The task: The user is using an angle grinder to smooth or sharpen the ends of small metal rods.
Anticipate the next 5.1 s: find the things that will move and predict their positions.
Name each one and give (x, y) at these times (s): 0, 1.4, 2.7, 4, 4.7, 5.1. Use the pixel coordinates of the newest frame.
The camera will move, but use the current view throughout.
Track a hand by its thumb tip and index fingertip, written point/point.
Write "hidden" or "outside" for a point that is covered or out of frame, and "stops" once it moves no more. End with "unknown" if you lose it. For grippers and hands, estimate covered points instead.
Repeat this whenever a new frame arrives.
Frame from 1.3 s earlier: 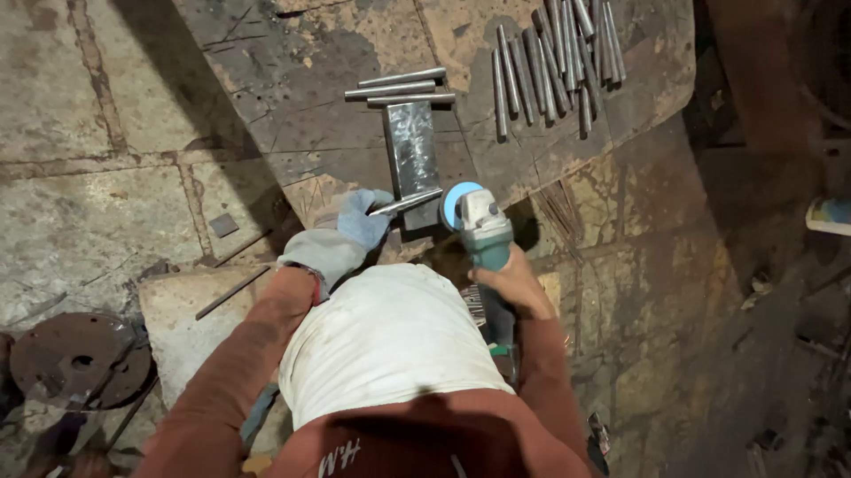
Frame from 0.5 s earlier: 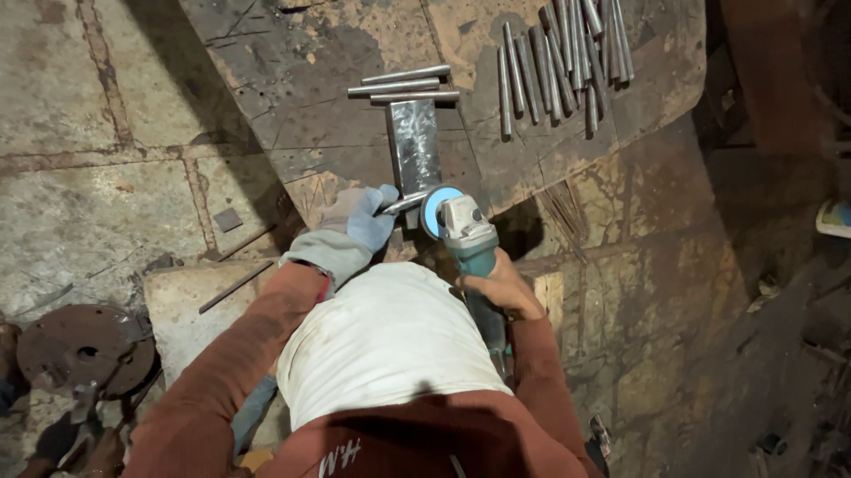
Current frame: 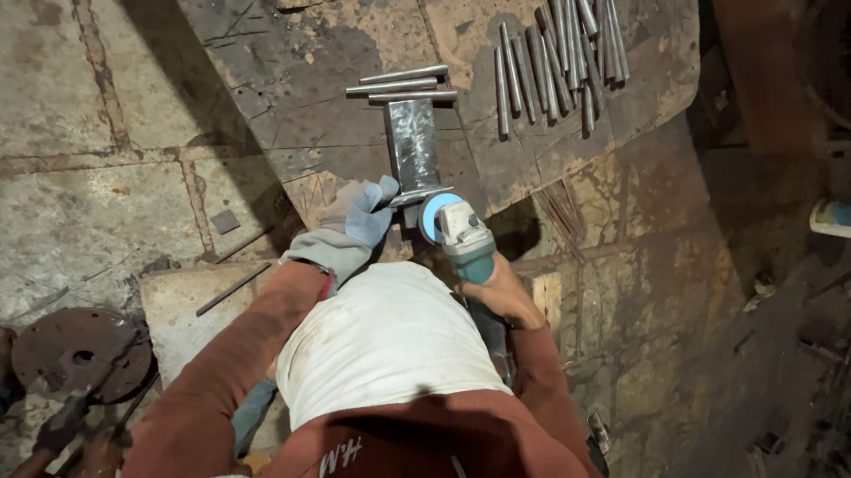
teal angle grinder with blue disc: (467, 250) (459, 245) (453, 231) (452, 235) (450, 230) (466, 241)
tapered steel rod: (419, 195) (424, 185) (407, 183) (399, 189) (413, 175) (403, 179)
left hand: (396, 207)/(393, 196) (389, 196)/(393, 200) (384, 181)/(389, 189) (390, 202)/(385, 188) (392, 190)/(390, 190) (394, 184)/(385, 176)
right hand: (460, 290)/(464, 259) (455, 283)/(456, 245) (448, 272)/(447, 237) (448, 276)/(448, 235) (445, 272)/(447, 234) (457, 284)/(457, 258)

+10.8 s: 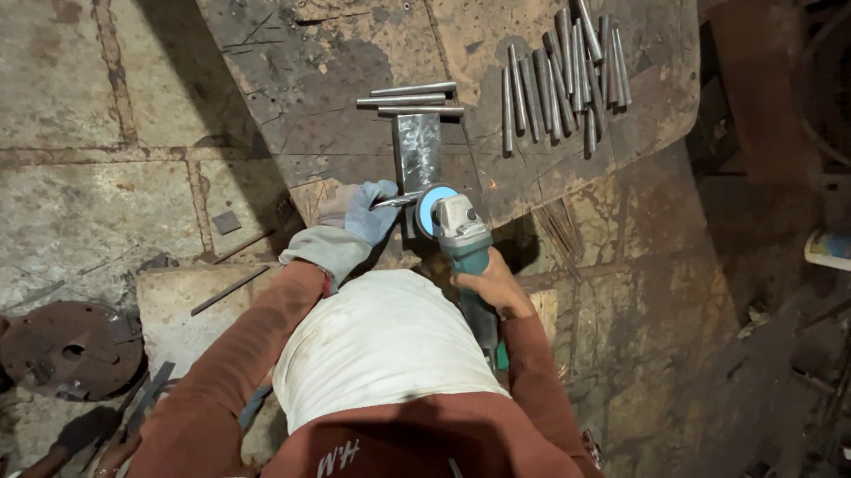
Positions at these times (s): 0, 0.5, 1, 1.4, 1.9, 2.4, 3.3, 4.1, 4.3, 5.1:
teal angle grinder with blue disc: (465, 240) (461, 242) (466, 246) (474, 252) (473, 249) (485, 252) (489, 230) (503, 217) (489, 189) (452, 170)
tapered steel rod: (403, 199) (405, 201) (407, 192) (408, 195) (405, 207) (377, 192) (354, 75) outside stops
left hand: (396, 199)/(392, 200) (391, 217)/(392, 205) (369, 198)/(376, 197) (392, 203)/(395, 209) (385, 214)/(389, 200) (396, 201)/(368, 197) (358, 112)/(361, 107) (418, 158)/(419, 160) (467, 209)/(466, 213) (452, 202)/(461, 206)
right hand: (455, 281)/(458, 260) (453, 283)/(456, 258) (459, 285)/(462, 258) (462, 292)/(466, 269) (462, 291)/(465, 267) (471, 291)/(476, 272) (472, 267)/(480, 247) (479, 253)/(487, 238) (474, 239)/(480, 210) (443, 212)/(461, 180)

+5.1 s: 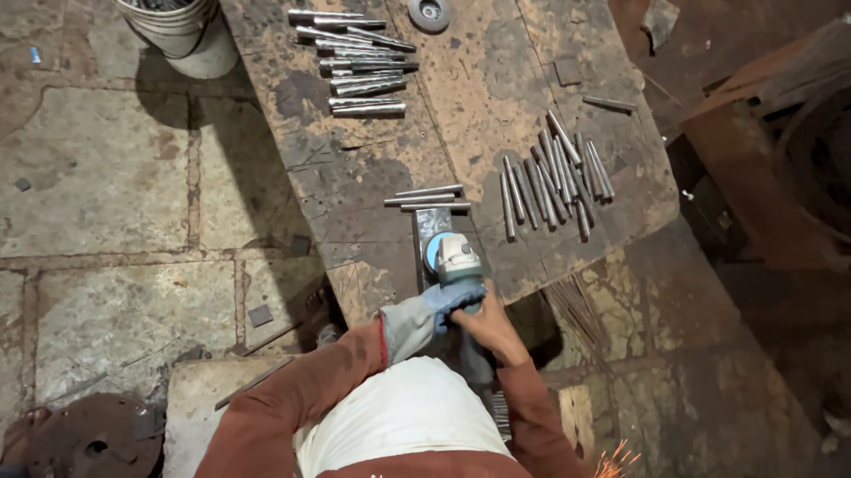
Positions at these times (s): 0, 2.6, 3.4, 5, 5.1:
teal angle grinder with blue disc: (460, 276) (433, 273) (441, 272) (433, 259) (431, 264)
left hand: (463, 304)/(472, 308) (457, 284)/(462, 286) (464, 286)/(467, 287) (457, 277)/(463, 278) (453, 278)/(461, 278)
right hand: (454, 312)/(468, 284) outside (582, 447)/(603, 405) outside (658, 410)/(617, 415)

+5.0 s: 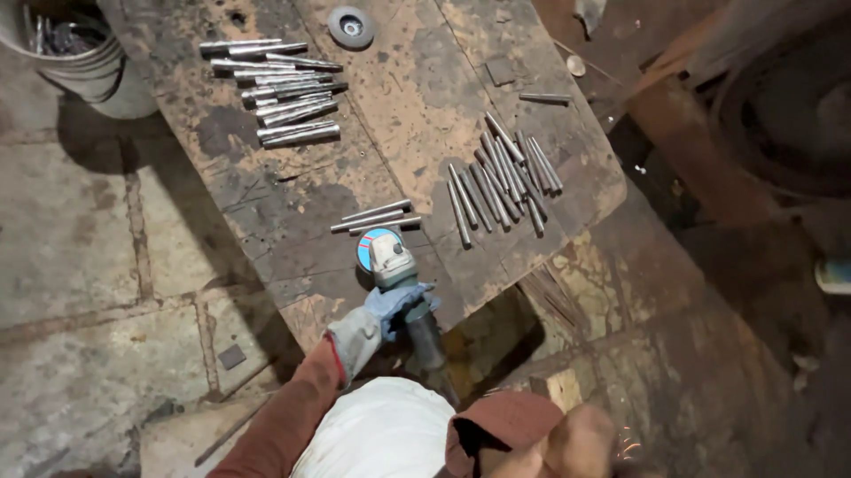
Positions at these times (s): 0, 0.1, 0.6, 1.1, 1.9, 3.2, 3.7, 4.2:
teal angle grinder with blue disc: (396, 275) (395, 280) (396, 287) (392, 285) (437, 257) (433, 262) (451, 270) (480, 297)
left hand: (422, 289)/(429, 288) (418, 291)/(427, 289) (418, 306)/(426, 302) (412, 298)/(420, 297) (438, 348)/(431, 316) (434, 362)/(431, 332) (438, 366)/(437, 341) (313, 201)/(323, 237)
right hand: outside (546, 419)/(525, 423) (483, 349)/(453, 359) (423, 298)/(433, 284) (419, 278)/(427, 270) (425, 294)/(407, 272) (421, 308)/(425, 282) (447, 331)/(457, 311)

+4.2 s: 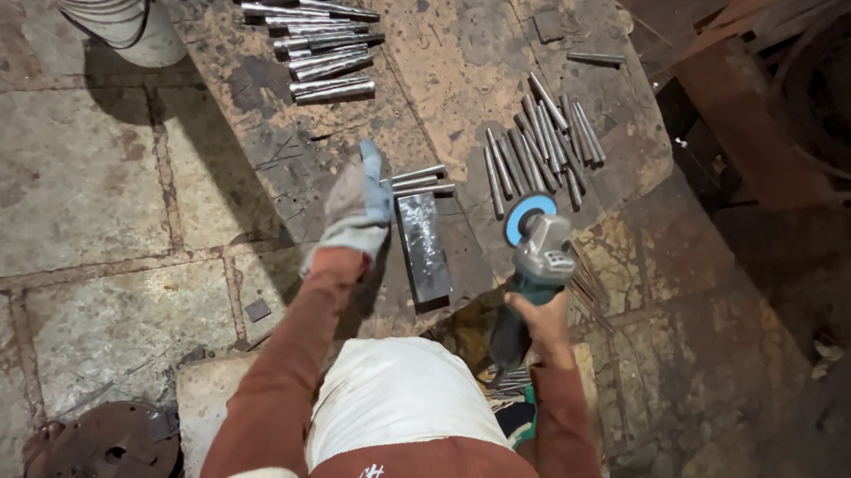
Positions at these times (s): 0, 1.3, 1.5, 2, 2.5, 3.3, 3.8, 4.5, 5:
teal angle grinder with blue disc: (543, 266) (496, 304) (494, 301) (496, 292) (494, 281) (476, 276) (489, 269) stops
tapered steel rod: (414, 174) (421, 247) (430, 265) (432, 263) (429, 262) (429, 264) (435, 258) (434, 267) (435, 266)
left hand: (375, 157)/(381, 196) (397, 263)/(396, 267) (409, 277)/(408, 285) (413, 281)/(415, 287) (414, 283)/(409, 292) (418, 284)/(405, 288) (420, 285)/(405, 289) (422, 289)/(421, 298) (418, 289)/(418, 298)
right hand: (507, 297)/(517, 278) (475, 333)/(491, 309) (474, 330)/(488, 307) (478, 322)/(492, 298) (477, 312)/(492, 287) (463, 312)/(480, 282) (474, 303)/(488, 276) stops

